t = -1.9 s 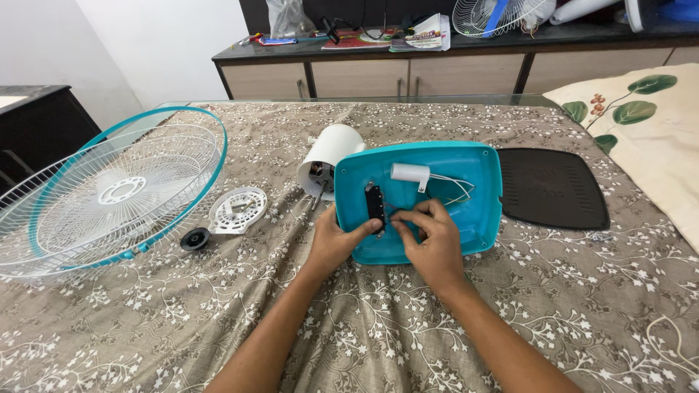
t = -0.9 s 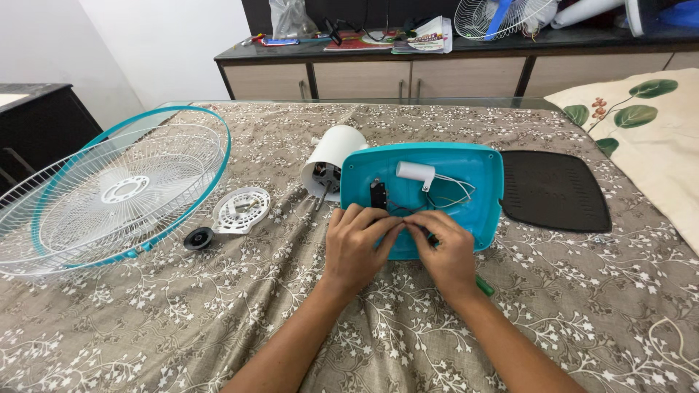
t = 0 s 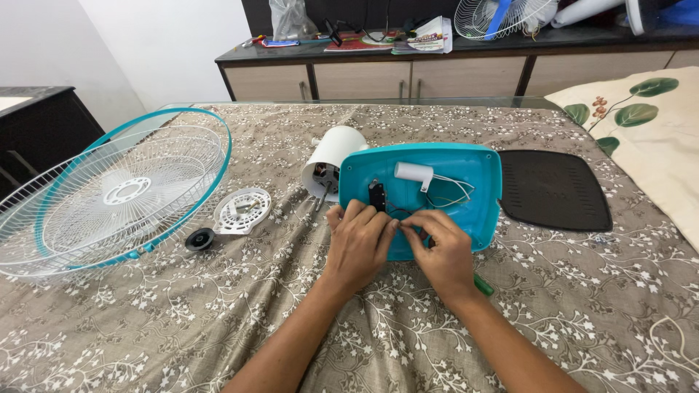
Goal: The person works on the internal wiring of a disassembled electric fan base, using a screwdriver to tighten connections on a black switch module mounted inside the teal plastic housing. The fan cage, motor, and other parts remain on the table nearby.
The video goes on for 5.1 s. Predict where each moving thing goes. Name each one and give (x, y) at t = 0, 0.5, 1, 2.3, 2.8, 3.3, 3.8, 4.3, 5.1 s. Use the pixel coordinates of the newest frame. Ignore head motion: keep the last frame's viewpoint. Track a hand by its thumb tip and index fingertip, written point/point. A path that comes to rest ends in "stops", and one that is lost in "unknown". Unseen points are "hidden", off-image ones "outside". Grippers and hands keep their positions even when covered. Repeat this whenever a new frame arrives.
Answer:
left hand: (395, 223)/(388, 229) (394, 223)/(381, 223) (394, 228)/(393, 222) (357, 201)/(338, 179) (348, 203)/(348, 198) (350, 204)/(351, 197) (352, 204)/(352, 200) (353, 204)/(355, 199) (355, 205)/(358, 202)

